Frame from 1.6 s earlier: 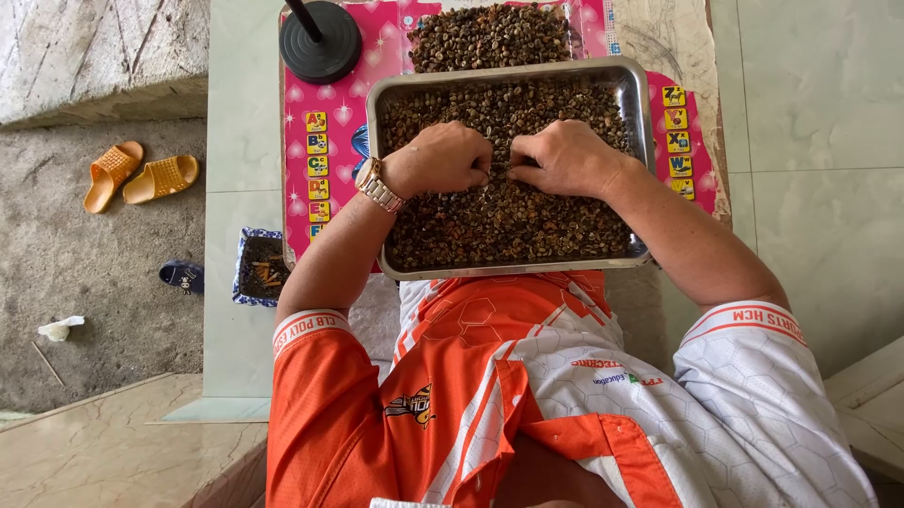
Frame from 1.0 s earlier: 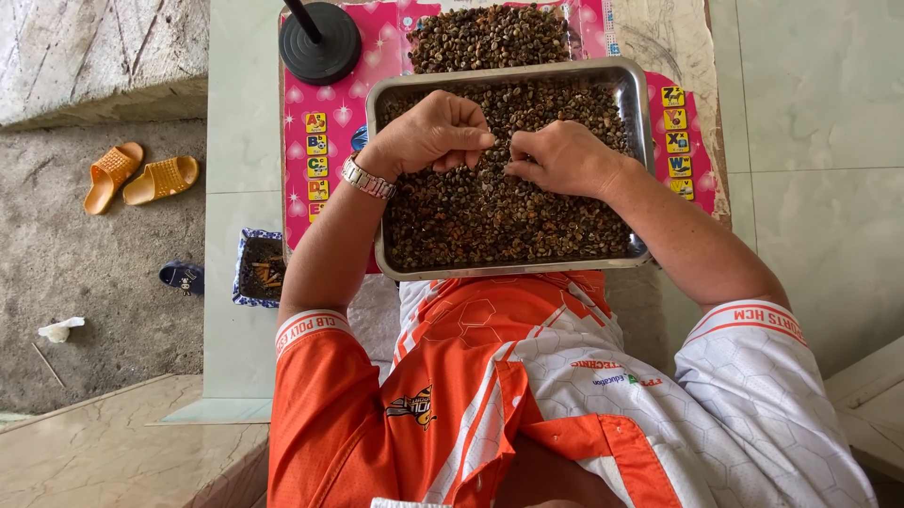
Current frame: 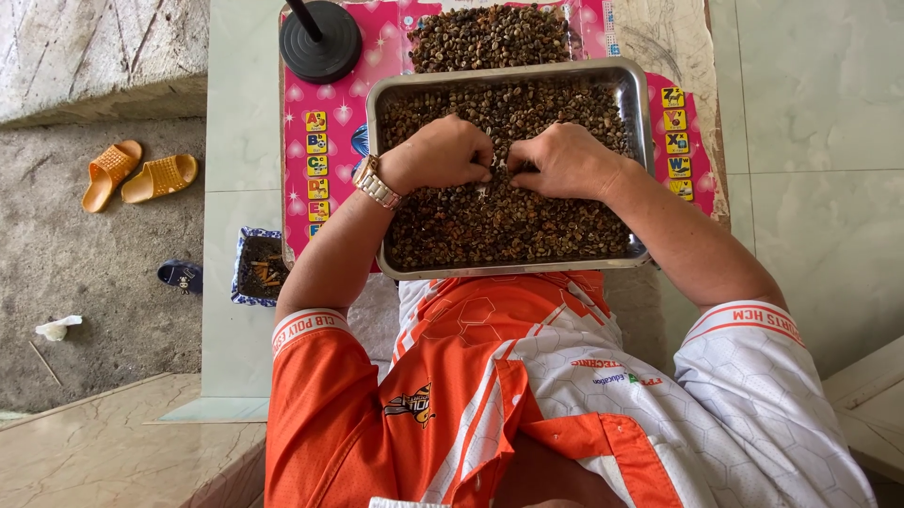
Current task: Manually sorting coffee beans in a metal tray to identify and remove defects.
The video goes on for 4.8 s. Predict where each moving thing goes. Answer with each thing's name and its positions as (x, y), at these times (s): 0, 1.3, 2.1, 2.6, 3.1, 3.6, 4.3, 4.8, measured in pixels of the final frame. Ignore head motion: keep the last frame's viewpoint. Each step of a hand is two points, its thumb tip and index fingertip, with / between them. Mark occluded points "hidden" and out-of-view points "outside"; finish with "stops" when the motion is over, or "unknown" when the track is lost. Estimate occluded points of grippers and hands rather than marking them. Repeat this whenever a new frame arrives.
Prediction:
left hand: (488, 176)/(484, 169) (481, 201)/(481, 185) (486, 140)/(487, 150) (485, 191)/(478, 188) (489, 153)/(482, 159) (486, 191)/(484, 184) (485, 130)/(480, 147) (486, 190)/(488, 180)
right hand: (517, 183)/(520, 170) (530, 128)/(536, 143) (512, 187)/(517, 173) (503, 188)/(512, 175) (512, 183)/(519, 176) (513, 187)/(521, 181) (515, 200)/(519, 192) (502, 224)/(505, 195)

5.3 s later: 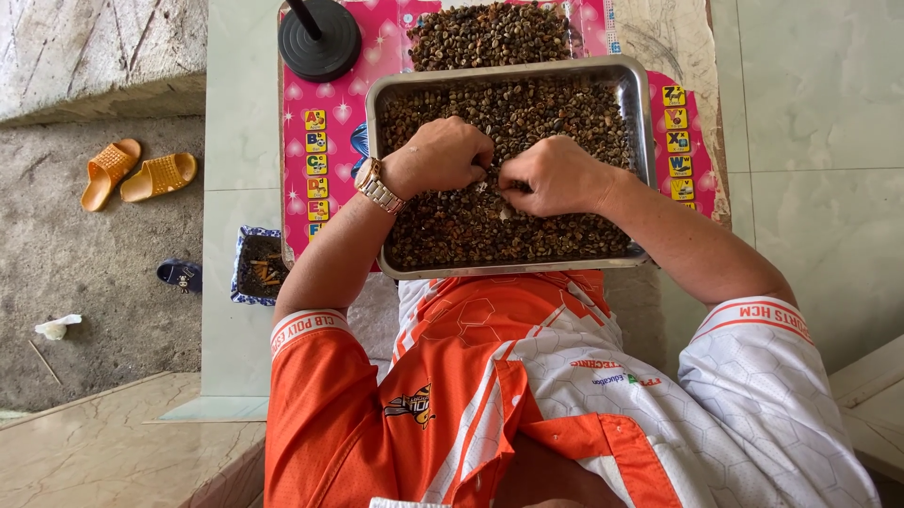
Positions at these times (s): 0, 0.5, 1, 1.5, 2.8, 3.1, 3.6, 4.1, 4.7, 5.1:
left hand: (479, 176)/(478, 170) (471, 106)/(471, 121) (483, 169)/(490, 141) (487, 155)/(481, 152) (482, 142)/(476, 151) (491, 146)/(483, 147) (480, 156)/(473, 150) (490, 142)/(477, 146) (475, 173)/(470, 172) (483, 143)/(483, 149)
right hand: (507, 193)/(511, 193) (540, 121)/(543, 121) (524, 132)/(537, 145) (511, 169)/(518, 159) (551, 119)/(558, 128) (513, 147)/(528, 158) (518, 176)/(523, 166) (530, 160)/(532, 162) (517, 146)/(522, 146) (519, 176)/(522, 160)

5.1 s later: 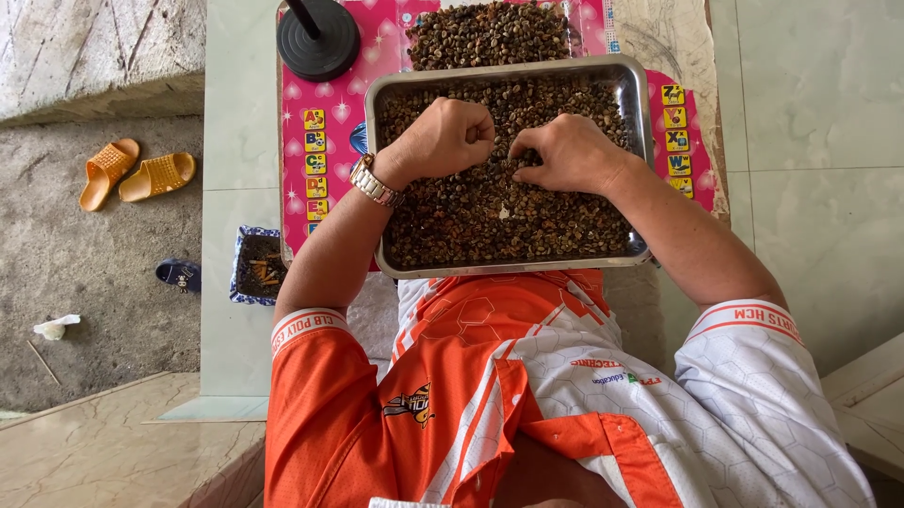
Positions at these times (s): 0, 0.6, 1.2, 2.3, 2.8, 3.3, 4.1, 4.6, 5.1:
left hand: (483, 142)/(483, 147) (492, 139)/(478, 149) (491, 166)/(486, 160) (479, 178)/(480, 167) (472, 182)/(477, 184) (471, 122)/(475, 123) (421, 103)/(423, 98) (471, 208)/(490, 172) (484, 126)/(498, 135)
right hand: (520, 175)/(522, 158) (522, 130)/(533, 151) (514, 158)/(514, 147) (540, 116)/(544, 122) (521, 156)/(529, 160) (523, 73)/(529, 79) (518, 115)/(511, 91) (521, 205)/(511, 159) (522, 135)/(509, 126)

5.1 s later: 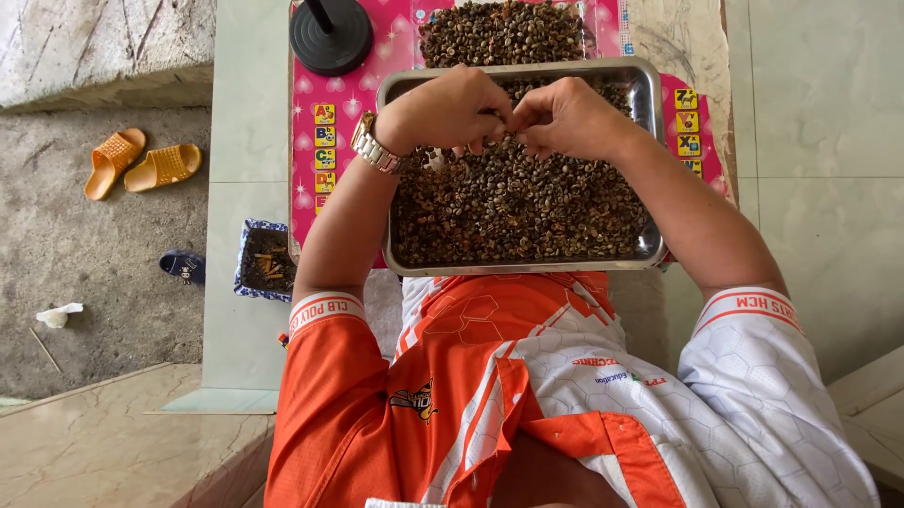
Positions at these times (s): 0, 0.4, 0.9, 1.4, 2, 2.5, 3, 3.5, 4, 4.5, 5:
left hand: (488, 131)/(501, 140) (484, 158)/(492, 147) (486, 176)/(491, 159) (488, 159)/(495, 160) (481, 141)/(493, 149) (492, 157)/(491, 154) (505, 145)/(507, 146) (494, 165)/(492, 158) (494, 122)/(492, 127) (497, 164)/(500, 148) (490, 165)/(487, 163)
right hand: (525, 141)/(512, 132) (516, 151)/(514, 135) (513, 184)/(514, 150) (520, 162)/(521, 157) (528, 150)/(531, 161) (529, 165)/(530, 155) (546, 121)/(541, 130) (524, 174)/(529, 161) (526, 129)/(540, 136) (515, 156)/(521, 145) (520, 169)/(526, 161)

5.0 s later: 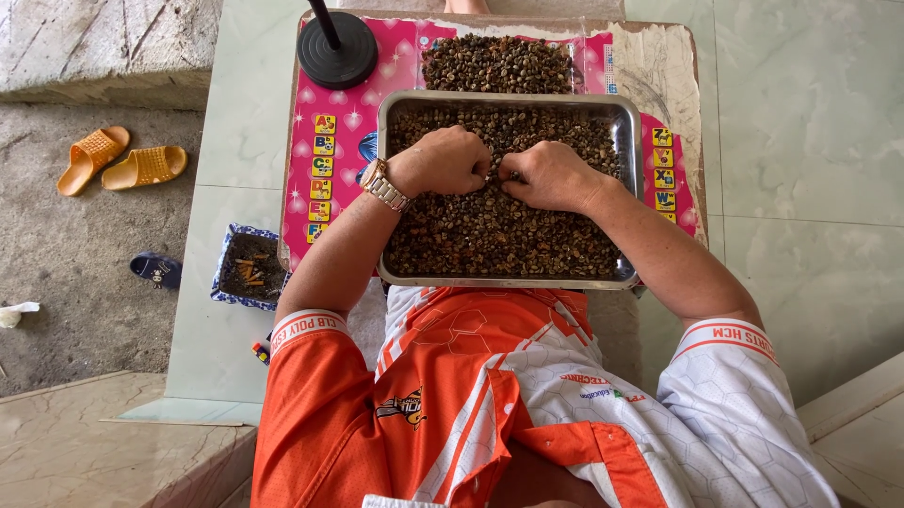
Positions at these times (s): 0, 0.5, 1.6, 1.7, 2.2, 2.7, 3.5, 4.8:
left hand: (477, 183)/(475, 180) (474, 142)/(480, 149) (491, 152)/(485, 159) (482, 145)/(483, 151) (487, 165)/(492, 154) (482, 178)/(475, 177) (490, 188)/(491, 173) (477, 169)/(492, 171)
right hand: (506, 187)/(511, 181) (504, 206)/(507, 180) (529, 146)/(534, 151) (540, 135)/(540, 138) (507, 175)/(511, 151) (511, 177)/(517, 173) (507, 187)/(513, 176) (526, 146)/(528, 158)

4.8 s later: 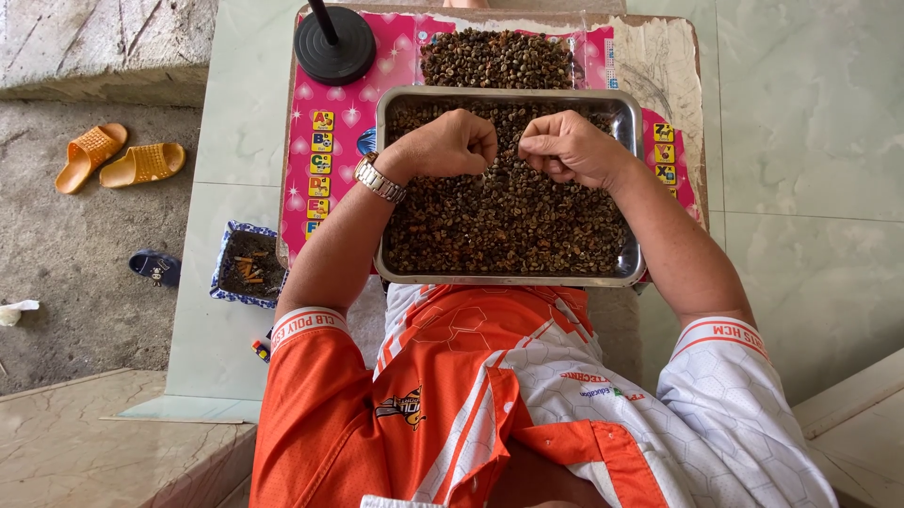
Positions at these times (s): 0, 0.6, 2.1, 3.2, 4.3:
left hand: (475, 165)/(490, 168) (474, 186)/(472, 187) (479, 203)/(472, 190) (470, 143)/(478, 150) (483, 183)/(479, 185)
right hand: (525, 142)/(527, 155) (509, 195)/(514, 184) (508, 205)/(507, 186) (510, 196)/(512, 187) (511, 169)/(520, 167)

